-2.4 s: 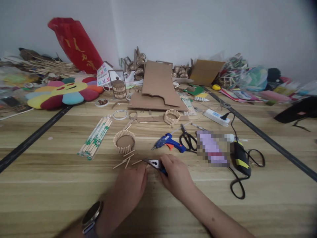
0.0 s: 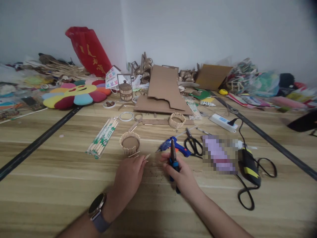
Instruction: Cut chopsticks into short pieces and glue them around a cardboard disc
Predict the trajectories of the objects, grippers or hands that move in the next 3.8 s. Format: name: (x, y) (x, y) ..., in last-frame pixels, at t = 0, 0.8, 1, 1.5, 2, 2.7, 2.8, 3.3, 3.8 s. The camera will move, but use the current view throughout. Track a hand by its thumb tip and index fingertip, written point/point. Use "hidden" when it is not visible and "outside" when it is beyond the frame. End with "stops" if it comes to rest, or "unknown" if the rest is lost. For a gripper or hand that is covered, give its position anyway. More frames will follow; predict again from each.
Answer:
blue-handled pliers: (173, 161) (176, 152) (185, 149) (183, 150) (176, 172) (164, 172) (164, 171) (166, 171) (166, 171)
wooden chopstick: hidden hidden hidden hidden hidden (112, 115) (120, 117) (177, 170) (185, 155)
wooden chopstick: hidden hidden hidden hidden hidden (113, 116) (121, 117) (178, 171) (185, 155)
green-printed clear chopstick wrapper: hidden hidden hidden hidden hidden (109, 124) (114, 128) (172, 174) (174, 171)
short chopstick piece: (146, 158) (147, 172) stops
left hand: (144, 160)/(146, 162) (135, 150)/(137, 150) (136, 151)/(137, 151) (137, 150)/(138, 150) (106, 144)/(104, 147) (106, 135)/(105, 136) (116, 136)/(113, 138) (160, 183)/(158, 198) (164, 187)/(167, 188)
right hand: (163, 163)/(161, 157) (174, 159)/(172, 156) (187, 154)/(186, 153) (186, 155)/(185, 154) (181, 175)/(175, 171) (166, 179)/(159, 169) (165, 178)/(159, 169) (194, 151)/(183, 157) (173, 166)/(167, 185)

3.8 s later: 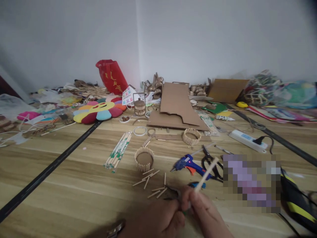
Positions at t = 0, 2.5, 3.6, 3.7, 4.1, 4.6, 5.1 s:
blue-handled pliers: (182, 192) (182, 192) (239, 179) (238, 174) (211, 168) (208, 173) (194, 181)
wooden chopstick: (204, 178) (179, 178) (169, 164) (170, 175) (168, 182) (169, 184) (164, 166)
wooden chopstick: (205, 179) (186, 183) (173, 187) (175, 189) (170, 194) (167, 201) (167, 201)
left hand: (183, 215)/(186, 218) (160, 187)/(160, 184) (152, 176)/(152, 181) (155, 185)/(155, 191) (156, 188)/(155, 194) (155, 186)/(155, 190) (169, 181)/(166, 190)
right hand: (192, 191)/(186, 213) outside (237, 190)/(229, 188) (231, 181)/(221, 176) (206, 183)/(217, 189) (206, 187)/(202, 182) (179, 189)/(183, 186)

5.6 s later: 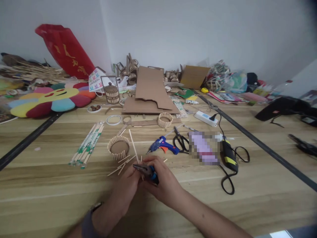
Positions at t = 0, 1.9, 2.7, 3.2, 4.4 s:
blue-handled pliers: (150, 172) (154, 172) (166, 170) (164, 176) (159, 183)
wooden chopstick: (135, 151) (136, 151) (141, 151) (148, 159) (155, 167)
short chopstick piece: (142, 167) (142, 167) (143, 173) (146, 183) (147, 192)
left hand: (146, 165)/(147, 168) (149, 167)/(147, 171) (150, 169)/(147, 174) (154, 177)/(153, 183) (158, 190)/(157, 200)
right hand: (143, 182)/(143, 170) (146, 179)/(148, 170) (164, 184)/(162, 180) (173, 192)/(161, 188) (169, 205)/(161, 200)

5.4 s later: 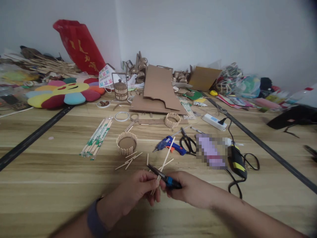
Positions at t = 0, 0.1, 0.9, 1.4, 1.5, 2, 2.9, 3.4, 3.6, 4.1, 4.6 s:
blue-handled pliers: (168, 180) (168, 180) (167, 177) (167, 177) (166, 174) (161, 157) (171, 158) (158, 173) (158, 177) (158, 169) (167, 160)
wooden chopstick: (164, 163) (164, 163) (166, 161) (167, 160) (167, 157) (164, 152) (174, 157) (170, 161) (167, 162) (151, 155) (146, 148)
short chopstick piece: (155, 186) (155, 186) (155, 181) (157, 179) (155, 175) hidden hidden hidden hidden (152, 172) (149, 162)
left hand: (166, 181)/(163, 192) (165, 180)/(163, 192) (163, 175)/(161, 185) (163, 174)/(160, 185) (160, 171)/(158, 181) (150, 166)/(151, 175) (147, 162)/(150, 165) (150, 175)/(157, 176) (155, 180)/(161, 182) (158, 165)/(156, 170) (154, 158)/(152, 166)
right hand: (171, 197)/(169, 193) (169, 195)/(168, 193) (171, 196)/(164, 189) (163, 188)/(163, 187) (162, 186)/(161, 183) (161, 161)/(158, 156) (165, 160)/(165, 163) (163, 181)/(153, 166) (162, 184)/(150, 168) (151, 180)/(153, 158) (154, 169)/(159, 165)

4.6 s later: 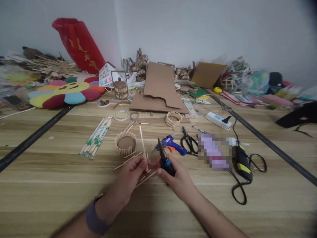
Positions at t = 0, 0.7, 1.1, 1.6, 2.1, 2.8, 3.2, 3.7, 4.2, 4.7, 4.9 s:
blue-handled pliers: (165, 161) (156, 170) (162, 165) (163, 169) (172, 180) (165, 178) (165, 179) (166, 179) (165, 179) (164, 177) (163, 176)
wooden chopstick: (144, 149) (143, 147) (147, 153) (148, 153) (156, 162) (158, 168) (160, 168) (160, 166) (160, 166) (159, 164) (159, 163)
short chopstick piece: (147, 163) (146, 164) (150, 169) (146, 166) (151, 177) (152, 183) (153, 184) (153, 183) (152, 182) (152, 179) (151, 176)
left hand: (152, 159)/(150, 167) (151, 158)/(150, 163) (156, 164)/(154, 170) (154, 162)/(153, 171) (158, 172)/(158, 180) (163, 179)/(163, 193) (162, 180)/(163, 193) (160, 180)/(159, 194) (159, 176)/(159, 188) (158, 175)/(157, 186) (159, 173)/(156, 186)
right hand: (152, 170)/(158, 166) (154, 187)/(149, 176) (152, 178)/(156, 163) (159, 184)/(158, 177) (180, 199)/(172, 192) (173, 198)/(160, 188) (175, 201)/(164, 190) (175, 199)/(171, 192) (176, 203)/(163, 190) (173, 198)/(165, 190) (171, 199)/(162, 186)

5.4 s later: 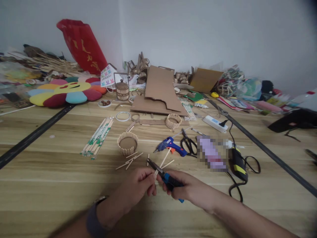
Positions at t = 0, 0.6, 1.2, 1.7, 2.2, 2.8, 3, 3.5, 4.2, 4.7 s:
blue-handled pliers: (165, 177) (168, 179) (166, 156) (161, 163) (171, 165) (163, 173) (165, 167) (159, 169) (161, 172) (164, 165)
wooden chopstick: (162, 165) (164, 164) (158, 156) (165, 165) (165, 168) (165, 167) (162, 164) (154, 158) (154, 160) (147, 154)
short chopstick piece: (155, 177) (156, 178) hidden hidden (151, 168) (154, 183) (152, 172) (152, 170) (152, 167) (145, 160)
left hand: (162, 174)/(159, 187) (161, 175)/(159, 187) (152, 164)/(151, 174) (145, 171)/(148, 178) (158, 161)/(156, 173) (166, 176)/(161, 188) (162, 165)/(157, 173) (161, 165)/(158, 170) (159, 164)/(158, 171) (154, 157)/(151, 163)
right hand: (176, 199)/(164, 187) (169, 192)/(165, 187) (164, 160)/(162, 155) (159, 167)/(160, 166) (164, 170)/(164, 170) (162, 180)/(153, 158) (157, 176)/(157, 154) (153, 177)/(155, 156) (160, 181)/(155, 179) (168, 185)/(159, 174)

